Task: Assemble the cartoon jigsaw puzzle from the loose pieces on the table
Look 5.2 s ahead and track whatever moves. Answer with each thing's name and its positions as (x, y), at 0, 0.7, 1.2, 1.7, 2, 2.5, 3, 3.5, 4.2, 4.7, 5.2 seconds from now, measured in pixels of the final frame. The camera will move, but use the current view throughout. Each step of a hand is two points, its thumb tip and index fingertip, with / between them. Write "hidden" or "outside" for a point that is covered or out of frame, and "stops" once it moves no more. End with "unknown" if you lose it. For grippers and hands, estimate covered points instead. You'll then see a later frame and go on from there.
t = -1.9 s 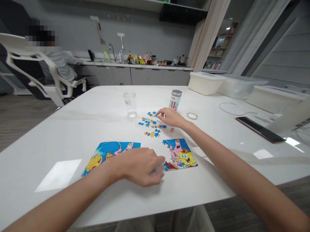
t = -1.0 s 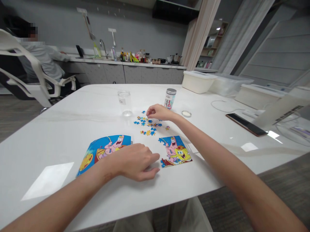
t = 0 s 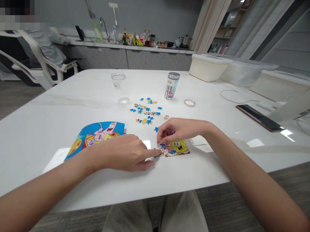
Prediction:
left hand: (149, 161)/(160, 155) (151, 161)/(156, 161) (148, 160)/(158, 160) (149, 160)/(155, 160) (148, 160)/(156, 160) (148, 160)/(158, 159) (148, 161)/(156, 159) (149, 162)/(151, 160) stops
right hand: (163, 144)/(159, 147) (161, 145)/(159, 145) (163, 146)/(160, 148) (162, 145)/(159, 146) (160, 141)/(162, 141) (162, 142)/(159, 141) (163, 142)/(158, 141) (162, 145)/(162, 145) (160, 141)/(159, 141) stops

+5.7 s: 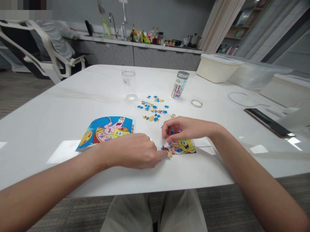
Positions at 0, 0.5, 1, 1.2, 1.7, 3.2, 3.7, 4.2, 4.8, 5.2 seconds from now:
small multicolored jigsaw piece: (170, 154) (170, 152) (169, 125) (176, 115) (180, 115) hidden hidden hidden hidden hidden
pink and yellow jigsaw piece: (173, 116) (173, 116) (173, 116) (173, 116) (173, 116) (172, 116) (171, 117) (170, 118) (153, 114) (157, 113)
right hand: (168, 145)/(167, 142) (171, 155)/(172, 150) (169, 126)/(168, 127) (175, 112)/(174, 114) (181, 117)/(180, 116) (173, 117)/(173, 116) (172, 118)/(172, 118) (172, 119)/(169, 119) (154, 115)/(153, 113) (158, 116)/(156, 114)

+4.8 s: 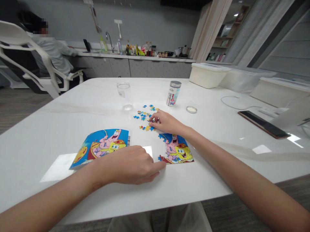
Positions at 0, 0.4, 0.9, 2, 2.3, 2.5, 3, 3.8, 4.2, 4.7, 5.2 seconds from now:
pink and yellow jigsaw piece: (150, 123) (153, 122) (156, 124) (161, 137) (161, 136) (160, 136) (161, 141) (164, 150) stops
right hand: (151, 124)/(150, 122) (155, 125)/(153, 123) (158, 125)/(154, 127) (164, 138)/(159, 138) (163, 138)/(158, 136) (162, 138)/(156, 138) (163, 141)/(158, 141) (166, 149)/(163, 151) (166, 149)/(163, 152) (167, 150)/(163, 153) (166, 135)/(163, 135)

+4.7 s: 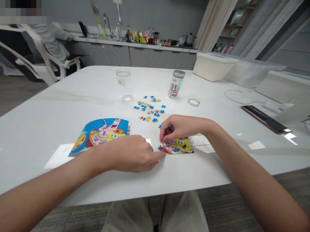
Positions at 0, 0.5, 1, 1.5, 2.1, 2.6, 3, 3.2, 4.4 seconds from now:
small multicolored jigsaw piece: hidden hidden (177, 118) (176, 119) (162, 138) (160, 138) (160, 140) (160, 140) (159, 144)
left hand: (152, 160)/(155, 158) (152, 160)/(156, 158) (154, 154)/(147, 152) (155, 153)/(150, 153) (151, 153)/(154, 154) (149, 156)/(153, 158) (150, 158)/(149, 158) (150, 158)/(149, 158) (153, 158)/(150, 158)
right hand: (167, 141)/(162, 144) (167, 126)/(163, 126) (178, 119)/(178, 118) (178, 123)/(174, 121) (164, 137)/(163, 139) (163, 139)/(160, 139) (161, 138)/(161, 139) (161, 139)/(161, 140) (160, 142)/(158, 144)

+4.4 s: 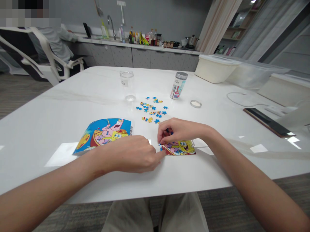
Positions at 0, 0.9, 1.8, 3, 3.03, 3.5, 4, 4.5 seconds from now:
left hand: (155, 159)/(152, 159) (152, 150)/(154, 149) (124, 130)/(114, 123) (142, 123)/(145, 119) (142, 122)/(145, 119) (143, 121)/(143, 119) (144, 120)/(145, 117) (143, 121)/(144, 120)
right hand: (162, 143)/(160, 145) (164, 120)/(160, 122) (164, 119)/(160, 117) (163, 120)/(157, 117) (163, 121)/(157, 117) (161, 120)/(157, 121) (158, 122)/(155, 124) (161, 124)/(157, 124)

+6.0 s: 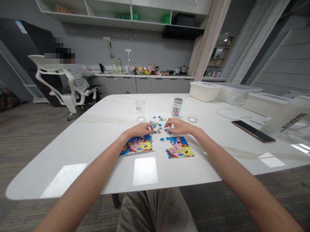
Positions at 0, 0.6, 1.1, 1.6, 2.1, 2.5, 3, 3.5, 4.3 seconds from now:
left hand: (154, 132)/(152, 133) (154, 134)/(152, 133) (152, 132)/(153, 132) (153, 133)/(154, 132) (154, 133)/(153, 132) (156, 130)/(153, 131) (157, 131)/(152, 131) (151, 132)/(144, 135) (150, 132)/(145, 134)
right hand: (168, 130)/(165, 129) (165, 132)/(162, 133) (164, 133)/(158, 132) (162, 133)/(158, 133) (160, 134)/(158, 133) (159, 131)/(158, 129) (159, 128)/(158, 129) (159, 125)/(157, 127) (159, 126)/(157, 123)

